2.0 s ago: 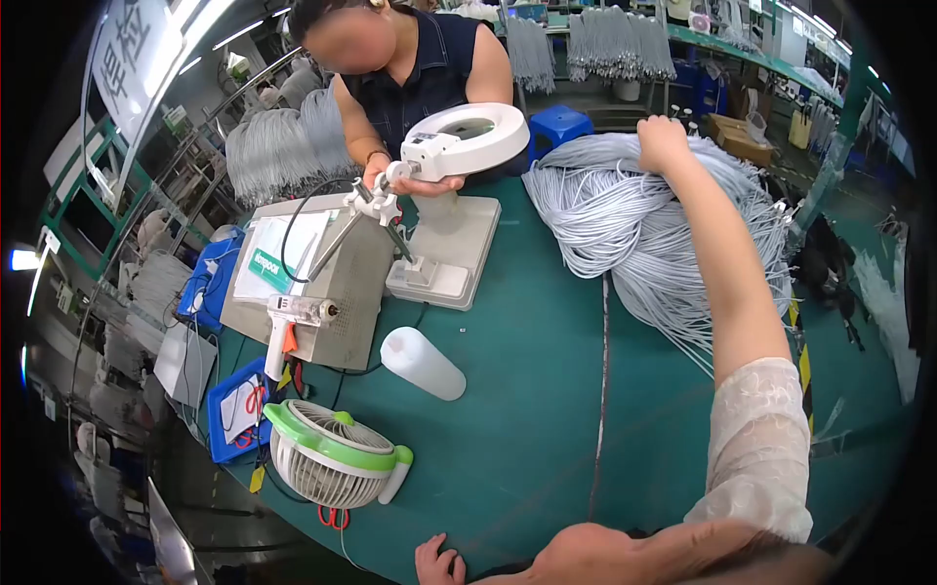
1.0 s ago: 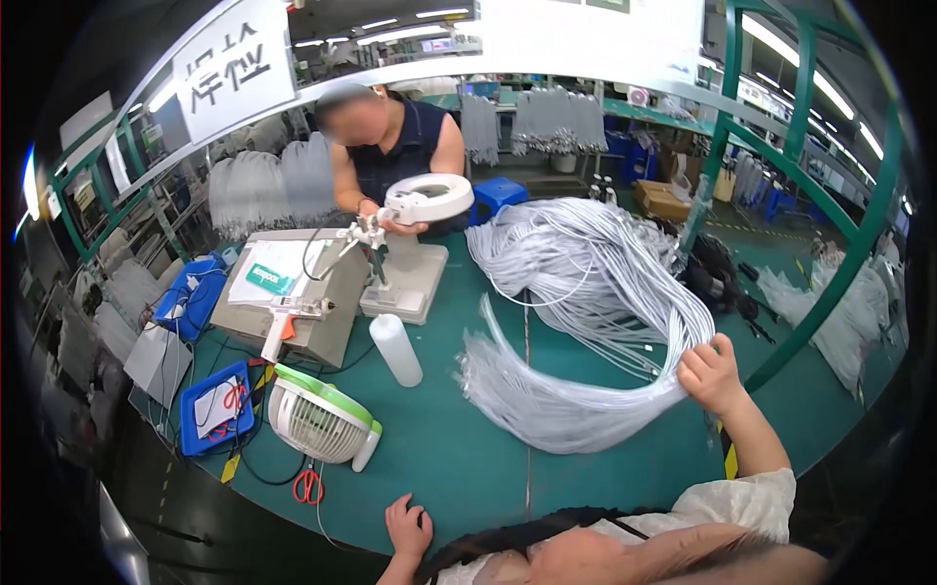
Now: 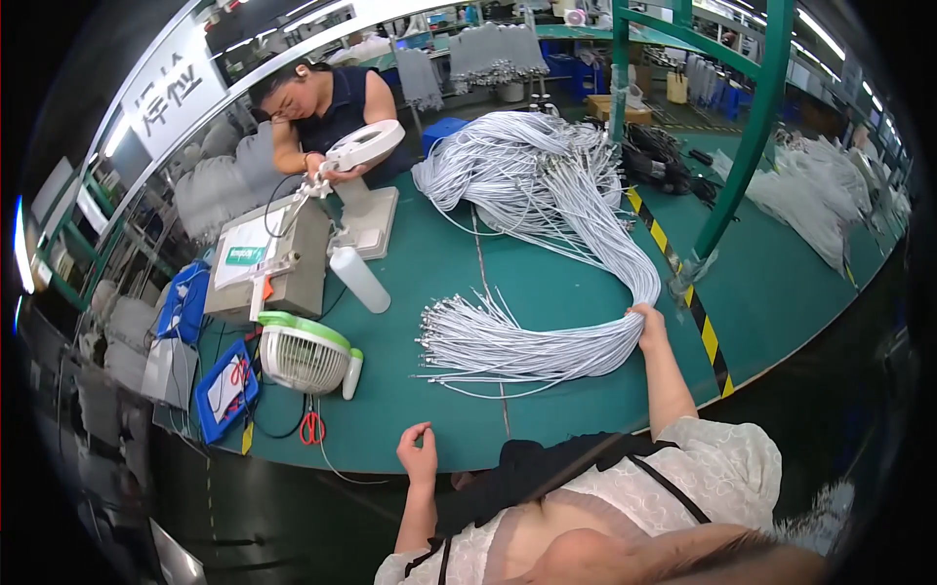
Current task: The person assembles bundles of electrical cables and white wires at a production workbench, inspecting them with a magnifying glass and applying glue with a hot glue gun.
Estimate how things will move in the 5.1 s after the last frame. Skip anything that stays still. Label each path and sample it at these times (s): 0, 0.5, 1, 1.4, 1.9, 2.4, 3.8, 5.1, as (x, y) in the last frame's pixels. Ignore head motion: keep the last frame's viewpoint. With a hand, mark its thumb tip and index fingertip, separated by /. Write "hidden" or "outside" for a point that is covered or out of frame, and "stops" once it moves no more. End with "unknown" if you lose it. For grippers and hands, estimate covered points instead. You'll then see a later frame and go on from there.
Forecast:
bundle of white cables: (622, 333) (731, 252) (548, 341) (510, 353) (488, 432) (500, 397) (466, 390) (470, 371)
left hand: (425, 431)/(426, 428) (436, 428)/(435, 421) (563, 328)/(572, 313) (398, 327)/(433, 313) (374, 456)/(382, 453) (556, 435)/(552, 412) (483, 392)/(465, 380) (532, 388)/(528, 373)
right hand: (636, 303)/(636, 302) (753, 280)/(709, 226) (628, 356)/(628, 320) (544, 367)/(549, 330) (571, 388)/(564, 361) (573, 383)/(554, 369) (537, 395)/(525, 390) (553, 371)/(550, 357)

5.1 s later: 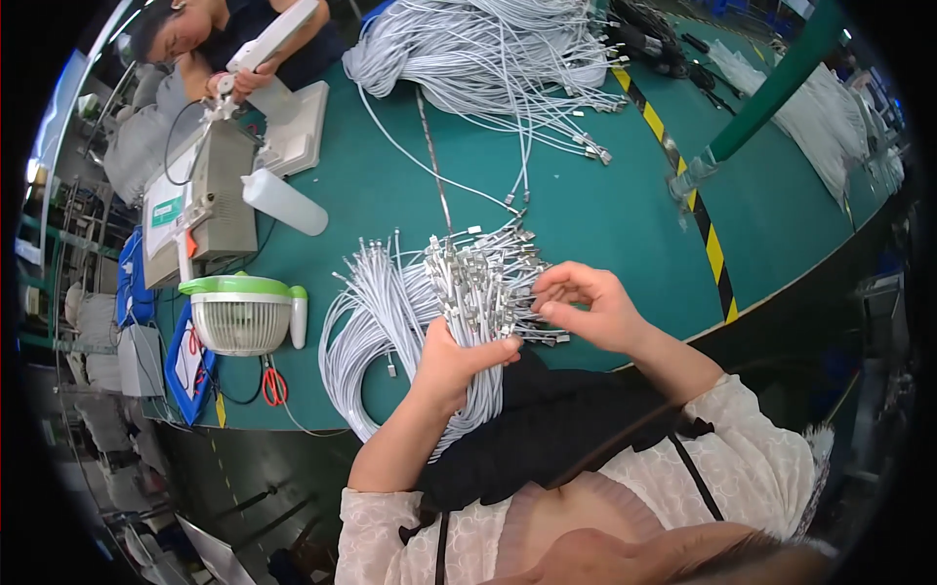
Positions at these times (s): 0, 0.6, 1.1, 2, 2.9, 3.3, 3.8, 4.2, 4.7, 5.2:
left hand: (514, 342)/(507, 317) (518, 348)/(506, 306) (522, 353)/(505, 306) (513, 345)/(494, 313) (502, 356)/(486, 317) (512, 353)/(489, 313) (510, 354)/(480, 312) (516, 352)/(491, 310) (510, 348)/(485, 314) (511, 352)/(484, 318)
right hand: (543, 313)/(536, 291) (534, 320)/(533, 296) (534, 316)/(531, 294) (530, 320)/(530, 298) (529, 310)/(524, 290) (531, 296)/(533, 274) (538, 305)/(532, 282) (536, 308)/(531, 278) (538, 308)/(533, 285) (545, 295)/(539, 270)

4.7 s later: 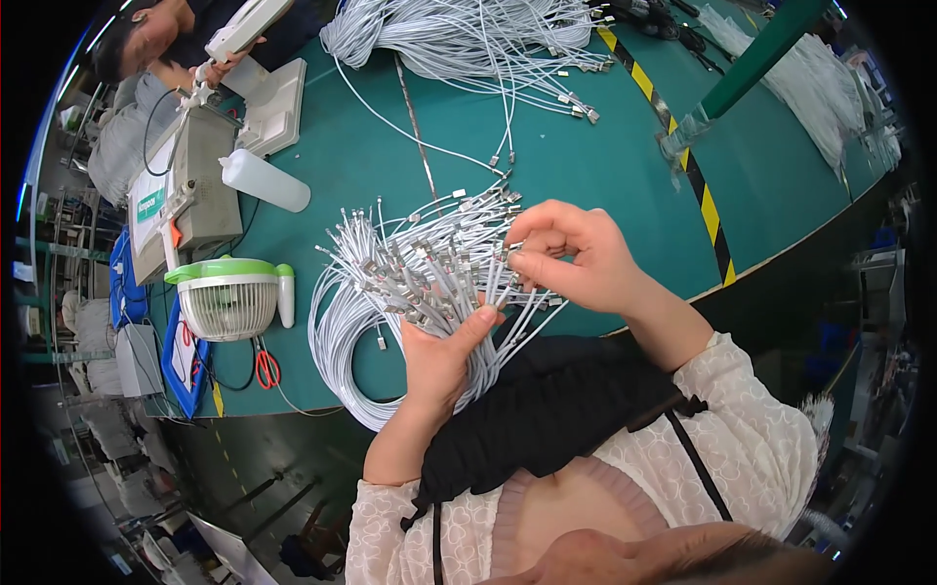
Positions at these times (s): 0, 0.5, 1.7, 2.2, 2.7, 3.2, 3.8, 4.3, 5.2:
bundle of white cables: (417, 300) (420, 299) (411, 302) (407, 299) (407, 300) (406, 298) (414, 298) (409, 300) (386, 300)
left hand: (494, 311)/(466, 277) (495, 316)/(465, 282) (518, 319)/(483, 269) (498, 305)/(476, 272) (500, 306)/(466, 274) (497, 301)/(465, 264) (496, 306)/(468, 272) (496, 304)/(470, 276) (481, 300)/(443, 266)
right hand: (521, 267)/(514, 242) (527, 253)/(519, 226) (514, 294)/(493, 240) (519, 281)/(503, 239) (520, 267)/(509, 235) (518, 261)/(507, 225) (524, 243)/(513, 222) (516, 250)/(506, 222) (518, 252)/(508, 224)

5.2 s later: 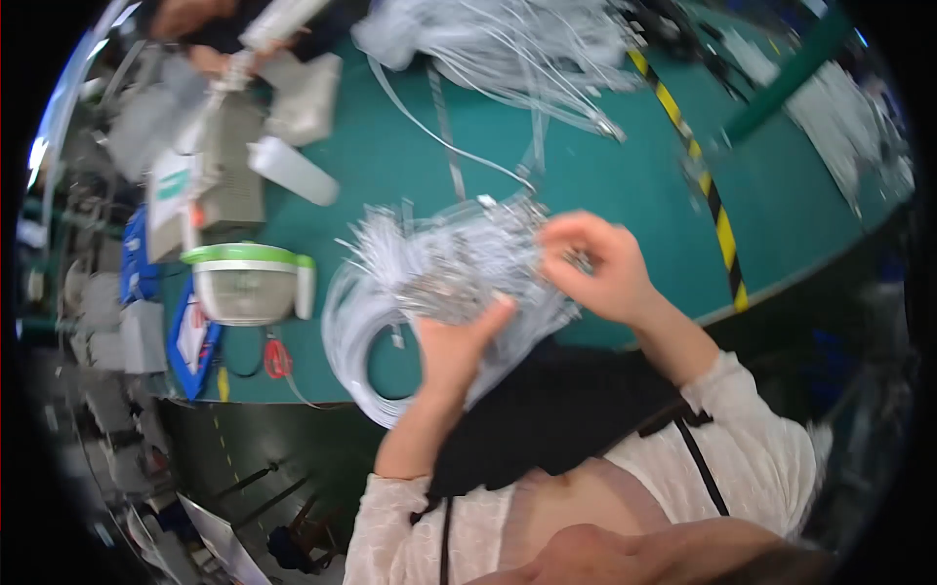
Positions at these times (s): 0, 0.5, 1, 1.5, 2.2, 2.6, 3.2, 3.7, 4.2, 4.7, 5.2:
bundle of white cables: (425, 300) (418, 304) (423, 300) (419, 301) (414, 297) (403, 303) (409, 305) (414, 300) (414, 298) (416, 303) (427, 294)
left hand: (511, 307)/(478, 274) (541, 290)/(527, 267) (533, 295)/(517, 269) (531, 292)/(519, 266) (533, 291)/(517, 270) (536, 284)/(525, 266) (544, 283)/(535, 265) (548, 287)/(537, 264) (548, 287)/(537, 268) (548, 289)/(534, 271) (529, 289)/(515, 268)
right hand: (550, 266)/(544, 240) (535, 286)/(526, 248) (543, 272)/(537, 240) (540, 271)/(536, 244) (545, 273)/(538, 252) (554, 264)/(547, 245) (559, 260)/(556, 242) (558, 265)/(553, 240) (558, 266)/(555, 247) (559, 269)/(554, 249) (549, 262)/(543, 230)

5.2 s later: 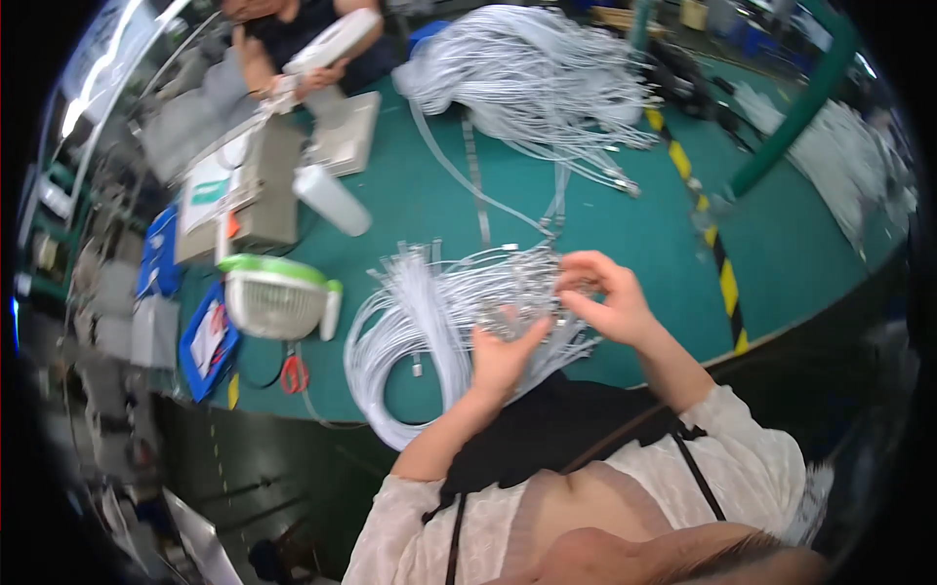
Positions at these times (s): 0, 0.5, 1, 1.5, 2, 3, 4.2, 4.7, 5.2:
bundle of white cables: (451, 319) (472, 318) (474, 315) (468, 319) (462, 320) (467, 316) (466, 316) (470, 317) (462, 321)
right hand: (567, 297)/(564, 267) (581, 272)/(572, 253) (572, 275)/(565, 252) (567, 307)/(556, 266) (565, 311)/(556, 262) (574, 275)/(569, 244) (563, 293)/(558, 267) (579, 263)/(577, 240) (555, 297)/(549, 263)

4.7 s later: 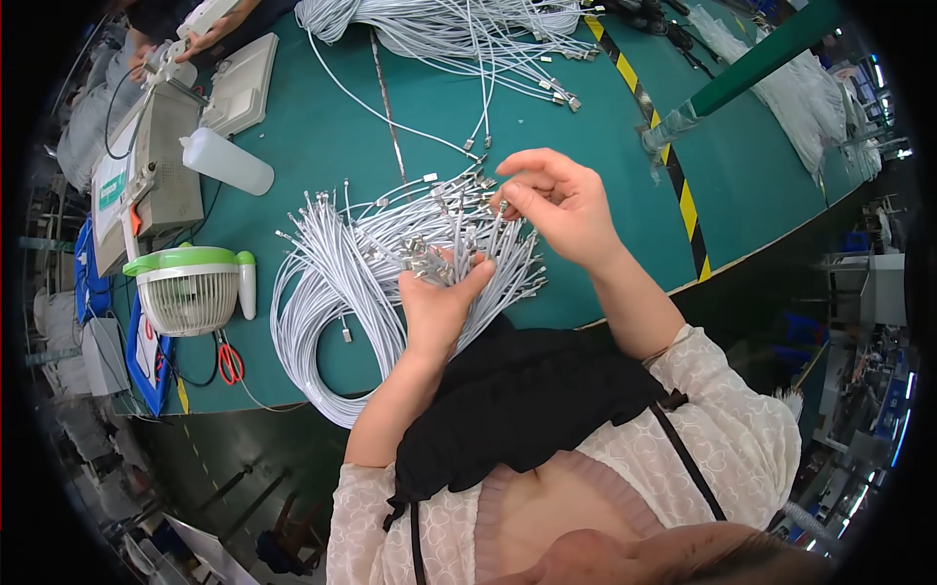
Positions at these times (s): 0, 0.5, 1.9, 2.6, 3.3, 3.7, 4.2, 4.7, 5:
left hand: (487, 269)/(469, 257) (476, 264)/(459, 247) (480, 256)/(466, 241) (473, 250)/(464, 240) (475, 258)/(465, 251) (473, 254)/(460, 235) (475, 248)/(450, 229) (479, 249)/(460, 239) (474, 259)/(454, 250)
right hand: (507, 194)/(502, 166) (482, 237)/(470, 196) (486, 208)/(478, 196) (486, 216)/(480, 197) (485, 221)/(477, 199) (485, 219)/(479, 199) (487, 224)/(481, 198) (497, 202)/(495, 176) (500, 202)/(496, 193)

